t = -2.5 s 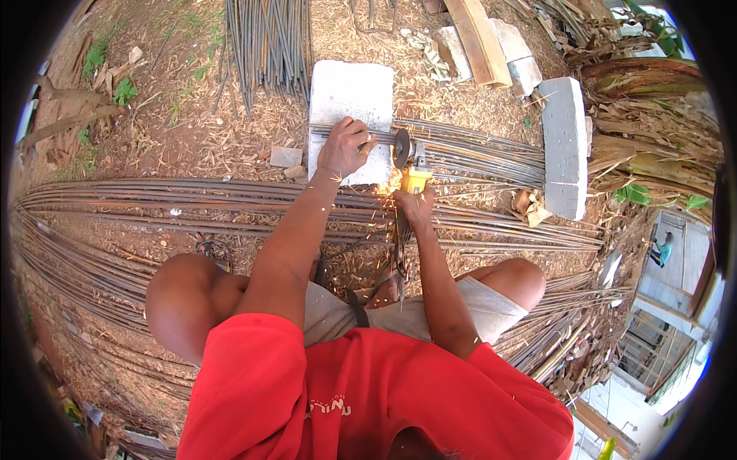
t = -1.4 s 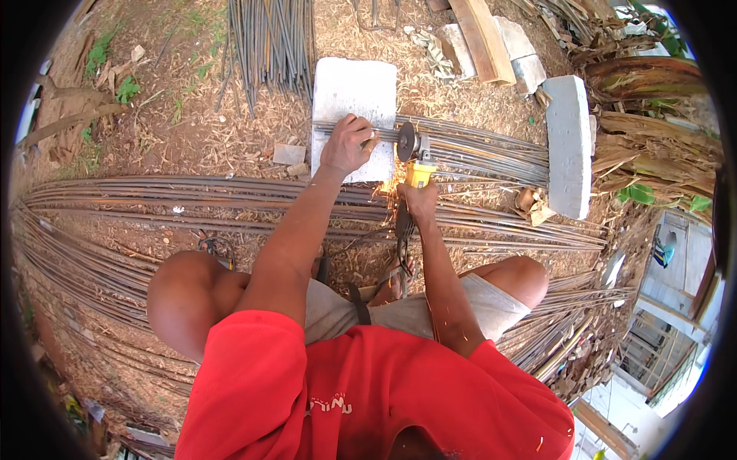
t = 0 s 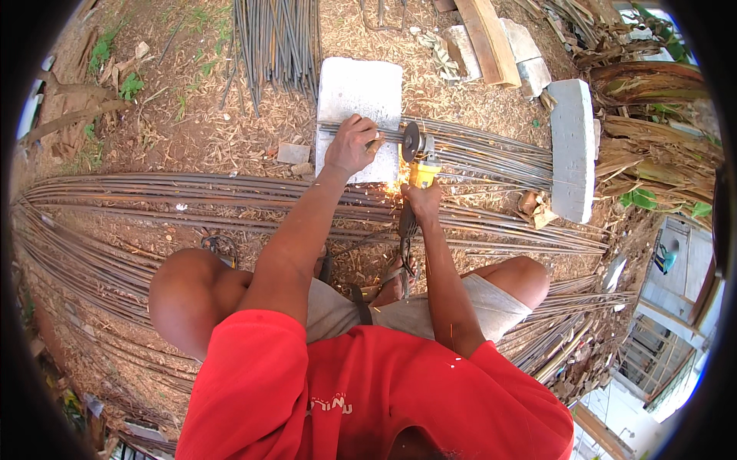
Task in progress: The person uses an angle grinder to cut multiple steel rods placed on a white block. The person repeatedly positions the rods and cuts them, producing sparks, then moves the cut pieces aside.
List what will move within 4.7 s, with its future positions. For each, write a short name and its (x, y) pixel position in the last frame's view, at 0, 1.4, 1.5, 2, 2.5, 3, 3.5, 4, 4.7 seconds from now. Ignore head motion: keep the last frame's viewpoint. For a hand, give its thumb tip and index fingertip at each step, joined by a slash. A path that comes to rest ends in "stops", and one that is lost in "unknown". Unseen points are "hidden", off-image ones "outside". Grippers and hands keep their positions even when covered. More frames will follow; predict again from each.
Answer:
yellow and grey angle grinder: (423, 176) (420, 181) (426, 179) (516, 169) (547, 202) stops
bunch of short steel rod pieces: (359, 132) (359, 132) (359, 133) (359, 132) (356, 129) (351, 131) (351, 128) (350, 136) (387, 65)
left hand: (381, 140)/(378, 137) (382, 141)/(377, 138) (382, 141)/(377, 138) (379, 141)/(375, 130) (366, 139)/(367, 123) (358, 139)/(359, 126) (353, 137)/(354, 124) (353, 139)/(357, 129) (401, 58)/(385, 54)
right hand: (403, 186)/(410, 178) (403, 189)/(411, 182) (406, 188)/(414, 183) (495, 167)/(496, 166) (540, 193)/(539, 192) (543, 186)/(536, 183) stops

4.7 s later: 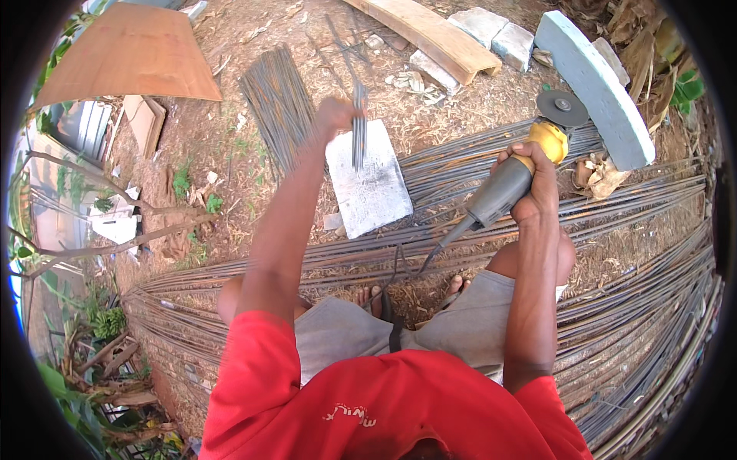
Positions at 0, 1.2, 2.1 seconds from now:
yellow and grey angle grinder: (534, 154) (471, 149) (421, 170)
left hand: (364, 116)/(354, 119) (438, 233)/(419, 218) (436, 250)/(417, 236)
right hand: (516, 145)/(517, 147) (446, 153)/(453, 150) (398, 185)/(407, 174)

